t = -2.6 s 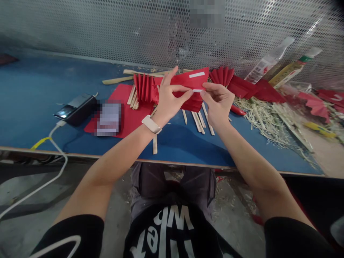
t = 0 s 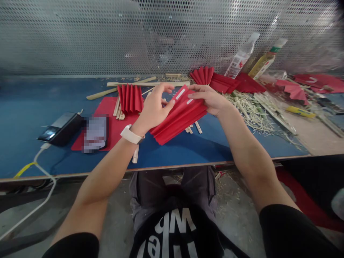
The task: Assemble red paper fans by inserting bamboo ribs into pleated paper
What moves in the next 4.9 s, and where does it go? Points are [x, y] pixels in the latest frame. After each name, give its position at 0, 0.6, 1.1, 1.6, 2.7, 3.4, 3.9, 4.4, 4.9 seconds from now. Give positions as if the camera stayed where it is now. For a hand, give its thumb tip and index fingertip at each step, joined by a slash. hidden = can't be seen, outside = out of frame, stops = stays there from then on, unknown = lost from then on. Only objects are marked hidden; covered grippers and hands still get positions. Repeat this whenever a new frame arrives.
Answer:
pleated red paper sheet: [177, 116] [181, 133] [174, 130] [171, 130] [173, 132] [170, 131] [172, 130] [171, 116] [168, 120]
narrow white tape strip: [190, 102] [187, 114] hidden hidden hidden hidden [183, 112] [184, 106] hidden
white tape backing strip: [180, 94] [177, 112] [175, 106] [173, 105] hidden [171, 107] [175, 106] [178, 96] [173, 98]
left hand: [172, 101]/[174, 89] [175, 113]/[176, 111] [172, 111]/[173, 111] [172, 106]/[171, 111] [170, 106]/[169, 108] [169, 106]/[169, 107] [169, 105]/[173, 103] [169, 100]/[171, 99] [174, 97]/[175, 95]
right hand: [184, 97]/[184, 92] [178, 110]/[179, 105] [179, 107]/[178, 98] [175, 107]/[175, 108] [171, 111]/[170, 109] [175, 106]/[174, 99] [177, 105]/[180, 99] [179, 94]/[185, 92] [173, 94]/[178, 88]

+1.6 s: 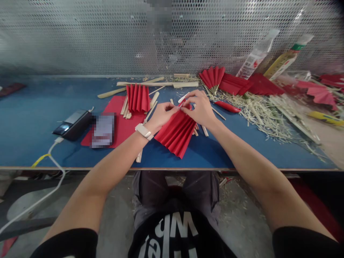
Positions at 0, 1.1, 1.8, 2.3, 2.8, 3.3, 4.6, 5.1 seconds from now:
pleated red paper sheet: [177, 131] [179, 133] [176, 132] [177, 131] [178, 117] [174, 120] stops
white tape backing strip: [181, 105] hidden [179, 108] [182, 107] [186, 96] [180, 98] [187, 95] [187, 95]
left hand: [179, 107]/[178, 111] [178, 106]/[176, 108] [177, 106]/[177, 107] [176, 106]/[180, 103] [176, 100]/[179, 99] [182, 98]/[183, 95] [180, 99]/[183, 103] [179, 98]/[181, 96]
right hand: [182, 108]/[182, 108] [178, 112]/[177, 110] [183, 107]/[182, 100] [184, 105]/[188, 99] [187, 95]/[194, 93] [181, 94]/[186, 88] stops

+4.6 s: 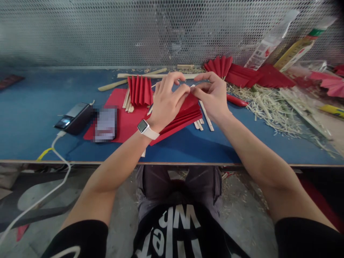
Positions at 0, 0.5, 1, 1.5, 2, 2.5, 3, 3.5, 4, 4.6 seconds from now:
left hand: [185, 90]/[187, 96] [183, 89]/[186, 88] [184, 90]/[185, 87] [183, 91]/[186, 94] [182, 93]/[185, 94] [183, 92]/[187, 95] [188, 90]/[186, 92] [189, 90]/[187, 92] [185, 86]/[186, 92] [182, 90]/[186, 95]
right hand: [183, 87]/[191, 81] [184, 88]/[190, 80] [182, 92]/[190, 80] [184, 89]/[190, 78] [184, 90]/[189, 79] [184, 89]/[189, 79] [187, 85]/[189, 81] [187, 85]/[196, 71] [186, 87]/[195, 76] [182, 90]/[193, 79]

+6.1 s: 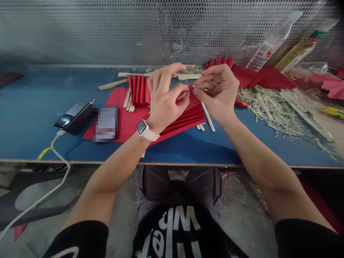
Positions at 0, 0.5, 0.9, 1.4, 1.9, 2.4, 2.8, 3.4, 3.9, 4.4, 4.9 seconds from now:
pleated red paper sheet: [179, 115] [179, 115] [179, 115] [178, 113] [177, 115] [178, 112] [175, 113] [177, 114] [175, 118] [175, 120] [174, 122]
narrow white tape strip: hidden hidden [195, 105] [195, 104] [195, 103] [195, 102] [194, 105] [194, 109] [193, 114] stops
white tape backing strip: [193, 87] [193, 87] [193, 87] [192, 88] [190, 88] [183, 90] [179, 90] [180, 92] [178, 92] [185, 95] [243, 147]
left hand: [184, 93]/[187, 95] [183, 91]/[187, 95] [184, 91]/[187, 95] [182, 90]/[186, 96] [181, 94]/[185, 94] [180, 88]/[177, 93] [177, 88]/[175, 90] [180, 90]/[174, 93] [176, 90]/[172, 92] [180, 92]/[177, 95] [187, 115]/[183, 110]
right hand: [185, 93]/[200, 76] [184, 89]/[198, 77] [184, 89]/[199, 77] [183, 91]/[198, 78] [184, 91]/[196, 80] [190, 87]/[201, 78] [189, 95]/[197, 80] [184, 104]/[189, 97] [190, 105]/[187, 102] [186, 99]/[182, 95] [253, 126]/[227, 129]

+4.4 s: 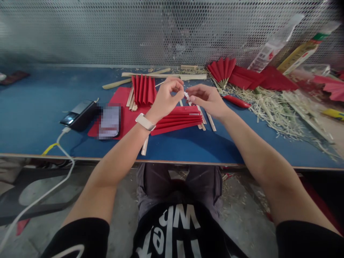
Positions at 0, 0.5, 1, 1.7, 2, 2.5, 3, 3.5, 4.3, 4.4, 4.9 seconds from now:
pleated red paper sheet: [177, 119] [176, 121] [184, 120] [187, 124] [187, 125] [187, 127] stops
white tape backing strip: [187, 95] [243, 145] hidden hidden hidden hidden hidden hidden hidden hidden hidden
flat bamboo rib: hidden [199, 108] [199, 108] [199, 108] [204, 109] [230, 75] [250, 151] [234, 157] [214, 163] [213, 162] [212, 159]
left hand: [182, 92]/[179, 95] [189, 115]/[184, 109] [184, 124]/[185, 129] [179, 106]/[183, 97] [181, 105]/[184, 95] [184, 118]/[197, 119] [185, 129]/[201, 131] [184, 131]/[196, 137] [190, 131]/[200, 137] [191, 131]/[200, 136] [195, 135]/[206, 129]
right hand: [188, 98]/[184, 95] [253, 124]/[228, 128] [201, 86]/[206, 87] [194, 105]/[198, 105] [199, 108]/[199, 105] [205, 82]/[215, 81] [242, 146]/[240, 146] [223, 166]/[223, 157] [212, 178]/[206, 165] [212, 175]/[206, 163] [216, 171]/[210, 164]

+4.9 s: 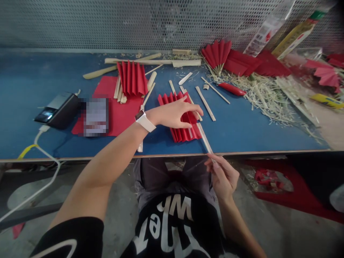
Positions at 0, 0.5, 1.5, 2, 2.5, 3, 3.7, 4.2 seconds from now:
left hand: [191, 127]/[202, 120] [191, 125]/[200, 123] [192, 125]/[193, 131] [193, 126]/[197, 128] [192, 124]/[202, 123] [190, 128]/[193, 134] [184, 127]/[194, 134] [188, 120]/[190, 126]
right hand: [213, 161]/[206, 155] [212, 160]/[206, 154] [210, 160]/[205, 154] [209, 159]/[203, 157] [204, 167]/[208, 150] [216, 146]/[210, 145] [199, 131]/[198, 134] [201, 132]/[200, 136]

